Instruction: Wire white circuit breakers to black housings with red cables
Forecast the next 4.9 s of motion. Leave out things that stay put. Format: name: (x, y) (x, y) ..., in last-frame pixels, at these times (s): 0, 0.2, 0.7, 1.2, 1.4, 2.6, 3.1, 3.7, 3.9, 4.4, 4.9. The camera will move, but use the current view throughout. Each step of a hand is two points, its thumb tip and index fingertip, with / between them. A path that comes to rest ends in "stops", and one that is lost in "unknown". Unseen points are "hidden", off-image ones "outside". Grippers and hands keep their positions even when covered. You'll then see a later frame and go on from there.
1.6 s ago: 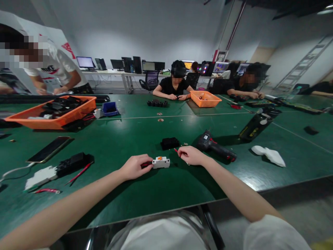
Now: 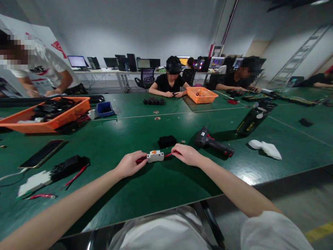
right hand: (173, 154)/(173, 154) (173, 154)/(173, 155) (172, 156)/(171, 156) (172, 159)/(170, 155) (173, 160)/(171, 155) (172, 160)/(170, 155) (172, 160)/(171, 156) (172, 160)/(171, 156) (177, 150)/(177, 146) (209, 146)/(212, 142) (203, 145)/(209, 142)

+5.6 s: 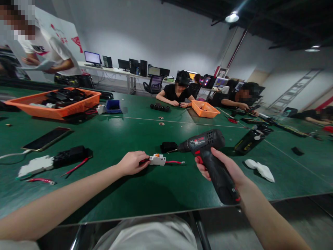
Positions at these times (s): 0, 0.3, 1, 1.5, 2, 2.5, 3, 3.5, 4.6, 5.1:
red cable with stripped end: (144, 162) (144, 161) (144, 161) (144, 162) (143, 161) (142, 161) (140, 161) (140, 158) stops
black and red cordless drill: (210, 158) (205, 165) (204, 166) (204, 166) (206, 164) (222, 151) (210, 148) (212, 149) stops
left hand: (149, 162)/(150, 160) (149, 162)/(149, 161) (149, 162)/(149, 161) (149, 162)/(149, 160) (147, 159)/(150, 157) (153, 161)/(160, 154) (170, 163)/(173, 159) (167, 160)/(169, 159) stops
right hand: (207, 147)/(198, 161) (199, 156)/(192, 169) (198, 158)/(194, 170) (198, 158)/(192, 171) (202, 156)/(195, 169) (216, 148)/(210, 151) (206, 150)/(212, 151) (186, 147)/(185, 141) (183, 151)/(178, 145) (180, 153)/(180, 143)

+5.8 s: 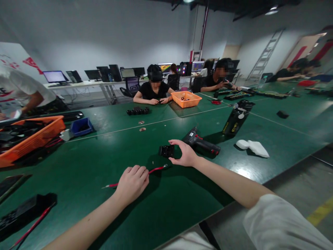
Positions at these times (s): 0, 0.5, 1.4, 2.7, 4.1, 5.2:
red cable with ring terminal: (158, 169) (146, 161) stops
black plastic housing: (167, 151) (169, 169) (168, 159) (165, 162) stops
left hand: (147, 175)/(147, 172) (140, 170)/(141, 167) stops
right hand: (171, 158)/(170, 144) (168, 175)/(159, 162) (170, 166)/(166, 155) (168, 169)/(160, 156) (177, 151)/(174, 151) (176, 156)/(174, 155)

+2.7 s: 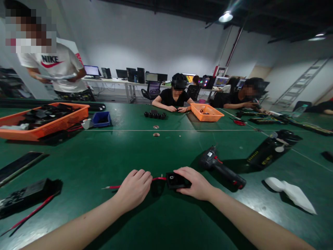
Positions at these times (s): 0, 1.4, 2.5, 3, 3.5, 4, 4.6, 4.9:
small metal screw: hidden hidden hidden hidden (187, 170) (188, 167) (170, 177) (169, 177)
right hand: (179, 191)/(174, 172) (192, 171)/(188, 169) (191, 177)/(188, 175) (191, 175)/(186, 173) (189, 171)/(185, 171) (188, 168)/(187, 166) (172, 179)/(171, 177) (171, 179)/(171, 177)

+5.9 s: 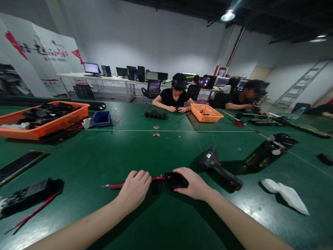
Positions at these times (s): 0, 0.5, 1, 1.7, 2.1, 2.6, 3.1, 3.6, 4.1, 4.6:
black and red cordless drill: (217, 167) (213, 164) (213, 164) (214, 159) (231, 176) (222, 186) (212, 184) (208, 183) stops
right hand: (176, 191)/(173, 172) (206, 161)/(205, 153) (212, 170)/(216, 166) (207, 163)/(211, 163) (227, 169)/(214, 185) (213, 178)/(205, 198) (200, 178)/(195, 195) (196, 178)/(193, 194) (196, 176)/(192, 192) (198, 176)/(193, 191)

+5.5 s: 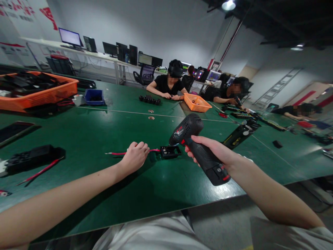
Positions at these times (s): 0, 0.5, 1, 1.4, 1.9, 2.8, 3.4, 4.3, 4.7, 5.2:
black and red cordless drill: (197, 144) (197, 144) (196, 144) (197, 144) (199, 145) (202, 146) (206, 146) (209, 149) stops
right hand: (189, 137)/(187, 148) (189, 137)/(187, 147) (189, 138)/(186, 149) (190, 137)/(187, 148) (192, 137)/(188, 149) (194, 140)/(191, 150) (199, 143)/(202, 147) (186, 156)/(186, 140) (178, 156)/(176, 145) (177, 155)/(176, 144)

